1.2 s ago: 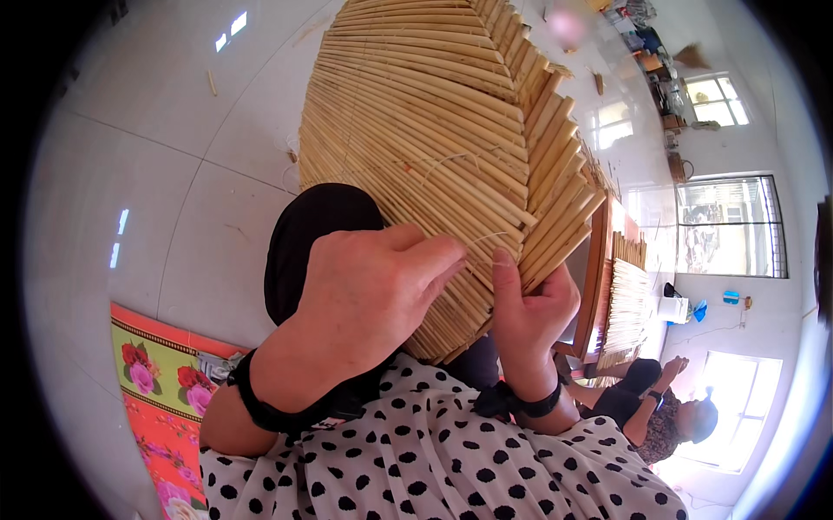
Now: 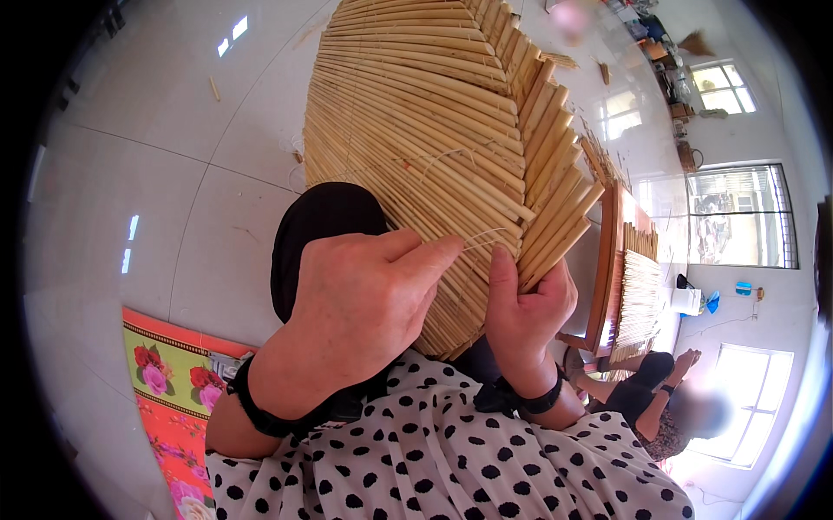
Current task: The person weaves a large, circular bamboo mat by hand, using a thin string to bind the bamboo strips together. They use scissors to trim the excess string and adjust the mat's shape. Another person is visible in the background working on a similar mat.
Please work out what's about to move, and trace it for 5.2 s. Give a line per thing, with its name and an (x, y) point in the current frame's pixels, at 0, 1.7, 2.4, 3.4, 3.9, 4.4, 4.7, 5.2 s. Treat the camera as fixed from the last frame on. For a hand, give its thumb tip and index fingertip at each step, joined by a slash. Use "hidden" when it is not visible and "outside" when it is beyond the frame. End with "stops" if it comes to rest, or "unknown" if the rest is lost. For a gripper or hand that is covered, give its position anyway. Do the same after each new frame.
round bamboo mat: (436, 149) (438, 151) (350, 150) (297, 203) (313, 198) (319, 194) (326, 193) (331, 198)
thin white string: (482, 238) (483, 237) (370, 279) (295, 313) stops
left hand: (430, 266)/(452, 244) (423, 271)/(449, 243) (329, 302)/(352, 282) (258, 385)/(221, 339) (260, 388)/(226, 349) (268, 379)/(238, 341) (263, 379)/(236, 346) (263, 379)/(242, 347)
right hand: (493, 251)/(517, 237) (489, 250)/(516, 239) (404, 289)/(429, 256) (379, 362)/(381, 316) (389, 359)/(393, 312) (397, 359)/(400, 309) stops

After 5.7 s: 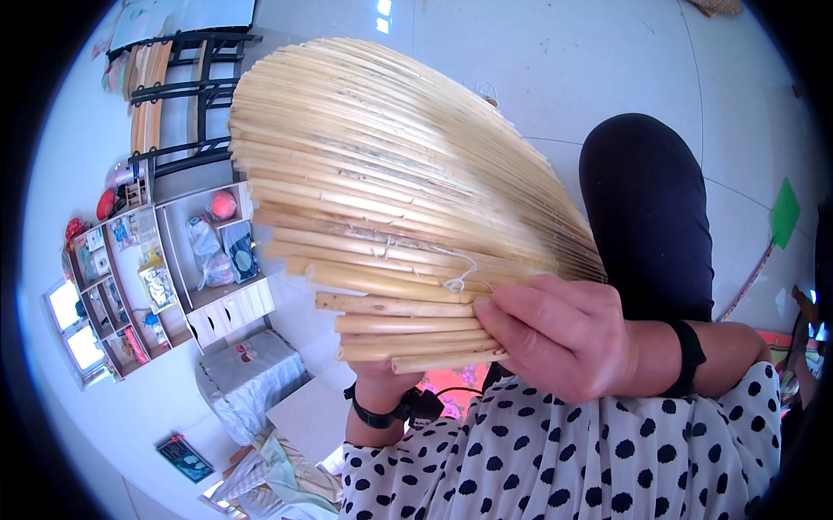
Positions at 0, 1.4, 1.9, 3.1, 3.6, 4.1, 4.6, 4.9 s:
round bamboo mat: (413, 199) (470, 95) (458, 101) (415, 90) (414, 117) (435, 105) (514, 76) (555, 75)
thin white string: (458, 277) (451, 113) (441, 121) hidden hidden hidden hidden hidden
left hand: (429, 328)/(417, 306) (514, 175)/(500, 176) (518, 185)/(501, 183) (256, 194)/(183, 185) (319, 125)/(242, 69) (367, 109)/(360, 102) (458, 130)/(453, 122) (592, 140)/(585, 135)
right hand: (513, 338)/(493, 304) (587, 206)/(600, 171) (577, 216)/(584, 179) (455, 14)/outside (419, 19)/(375, 19) (399, 18)/outside (454, 4)/(523, 67) (555, 30)/(586, 63)

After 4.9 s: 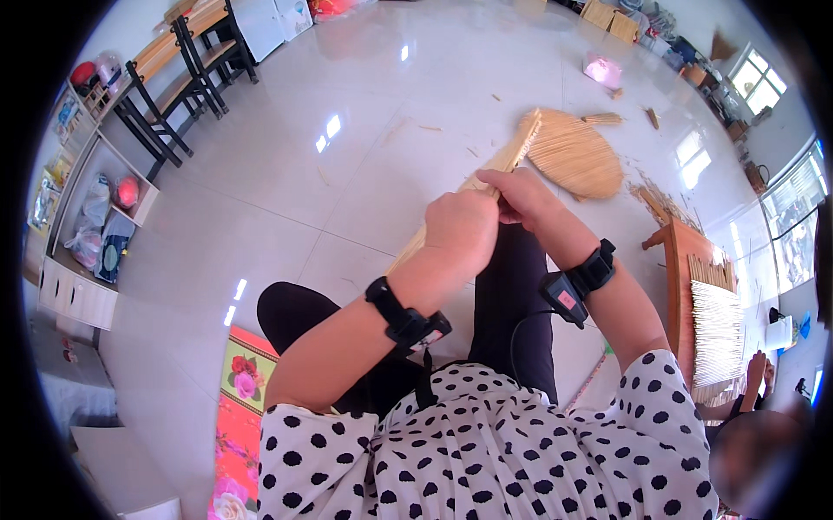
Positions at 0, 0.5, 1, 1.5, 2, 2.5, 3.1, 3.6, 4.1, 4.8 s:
round bamboo mat: (471, 190) (473, 222) (470, 207) (481, 218) (478, 214) (476, 218) (463, 211) (468, 212) (461, 205) (458, 208)
dark metal pliers: hidden hidden hidden (317, 436) (317, 436) (321, 418) (324, 400) (279, 329) (416, 225) (435, 207)
left hand: (478, 218)/(475, 217) (529, 305)/(519, 260) (520, 319)/(523, 271) (307, 381)/(302, 373) (364, 386)/(353, 394) (354, 396)/(346, 401) (329, 410)/(329, 413) (279, 338)/(284, 330) (459, 278)/(456, 273) (492, 240)/(487, 223)
right hand: (479, 173)/(485, 192) (518, 216)/(513, 213) (532, 211)/(530, 208) (541, 194)/(539, 191) (545, 206)/(548, 200) (542, 199)/(540, 194) (509, 202)/(508, 196) stops

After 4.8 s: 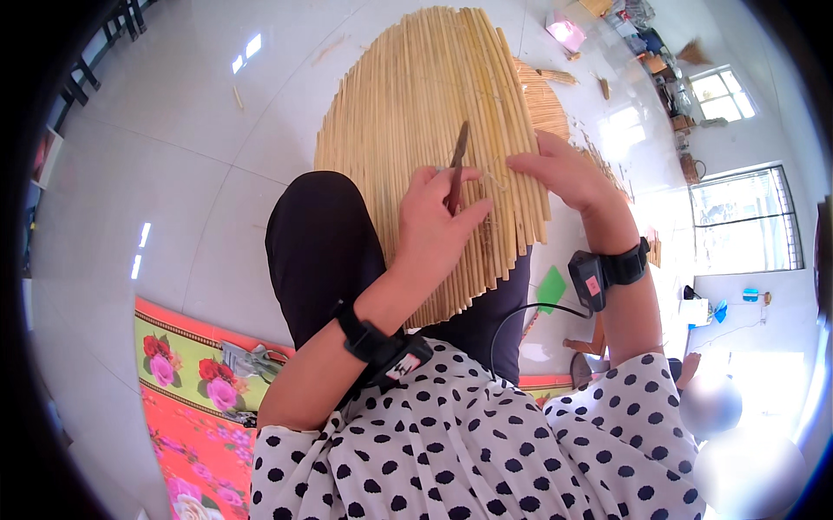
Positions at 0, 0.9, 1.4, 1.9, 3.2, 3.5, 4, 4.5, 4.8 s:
round bamboo mat: (429, 153) (428, 154) (427, 153) (426, 154) (423, 153) (422, 153) (428, 151) (433, 161) (431, 172)
dark metal pliers: (457, 166) (449, 169) (441, 161) (441, 162) (446, 160) (445, 160) (406, 136) (134, 275) (123, 340)
thin white string: (487, 182) (494, 193) (498, 197) (491, 190) (483, 183) (480, 176) (471, 165) stops
left hand: (480, 205)/(475, 182) (483, 196)/(473, 197) (479, 190)/(470, 182) (470, 188)/(461, 189) (473, 186)/(460, 188) (472, 185)/(460, 188) (438, 171)/(432, 176) (142, 259)/(146, 254) (130, 316)/(134, 310)
right hand: (512, 157)/(501, 154) (515, 156)/(504, 155) (515, 160)/(505, 156) (516, 160)/(505, 157) (548, 147)/(532, 165) (531, 186)/(542, 166) (539, 181)/(531, 159) (530, 160)/(511, 151) (532, 151)/(525, 140)

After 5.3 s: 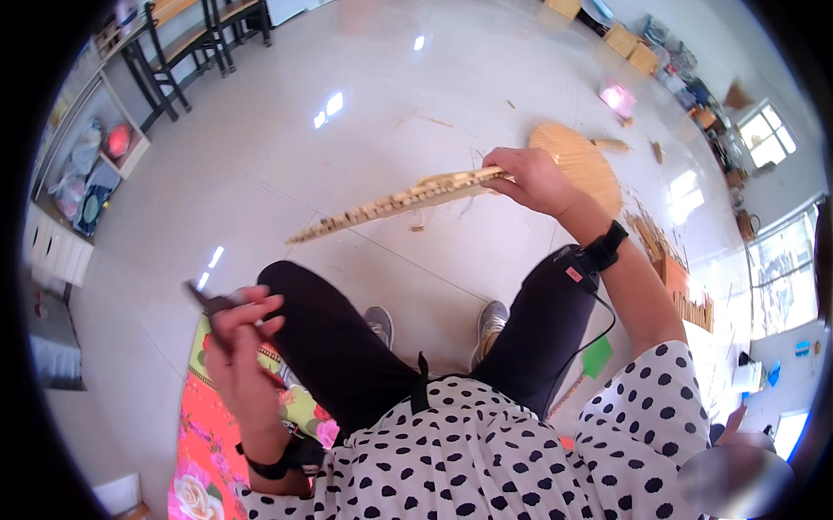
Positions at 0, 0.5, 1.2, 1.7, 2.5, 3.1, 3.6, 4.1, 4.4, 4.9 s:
round bamboo mat: (423, 198) (398, 204) stops
dark metal pliers: (221, 316) (384, 228) (393, 221) (391, 222) (384, 224) (386, 223) (389, 220) (390, 219) (394, 226) (404, 220)
thin white string: (509, 223) (509, 223) (418, 209) (412, 211) (402, 206) (404, 206) (407, 206) (408, 204) (413, 213) (421, 206)
left hand: (241, 318)/(259, 307) (388, 254)/(382, 252) (395, 243)/(387, 245) (391, 248)/(393, 247) (390, 246)/(398, 248) (390, 245)/(398, 246) (389, 248)/(400, 245) (390, 248)/(400, 249) (393, 251)/(403, 253) (406, 243)/(414, 244)
right hand: (492, 184)/(491, 170) (432, 187)/(448, 170) (420, 190)/(440, 172) (418, 191)/(438, 174) (418, 190)/(432, 174) (418, 191)/(432, 174) (418, 191)/(437, 172) (422, 188)/(440, 170) (416, 192)/(438, 173) (421, 184)/(434, 171)

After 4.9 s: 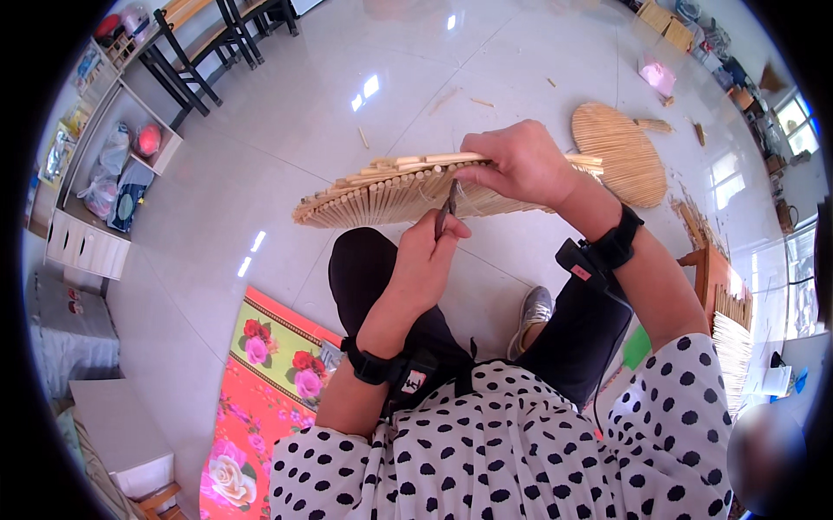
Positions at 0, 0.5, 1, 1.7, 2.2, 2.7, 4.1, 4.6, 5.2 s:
round bamboo mat: (436, 190) (442, 187) (441, 179) (442, 178) (440, 176) (436, 179) (440, 185) (447, 161) (449, 162)
dark metal pliers: (446, 211) (448, 205) (443, 208) (446, 189) (449, 182) (441, 199) (452, 266) (366, 313) (316, 376)
thin white string: (463, 195) (463, 192) (470, 184) (463, 181) (463, 180) (454, 179) (435, 209) (442, 198) (442, 198)
left hand: (449, 234)/(458, 235) (452, 234)/(462, 234) (444, 239)/(454, 227) (440, 220)/(448, 211) (444, 212)/(455, 209) (441, 228)/(454, 225) (455, 291)/(464, 284) (366, 340)/(378, 307) (324, 384)/(325, 386)
right hand: (463, 174)/(476, 160) (462, 164)/(470, 152) (465, 152)/(479, 141) (461, 152)/(478, 142) (459, 149)/(478, 139) (449, 148)/(461, 138) (443, 144)/(458, 132) (465, 114)/(480, 108) (475, 126)/(484, 114)

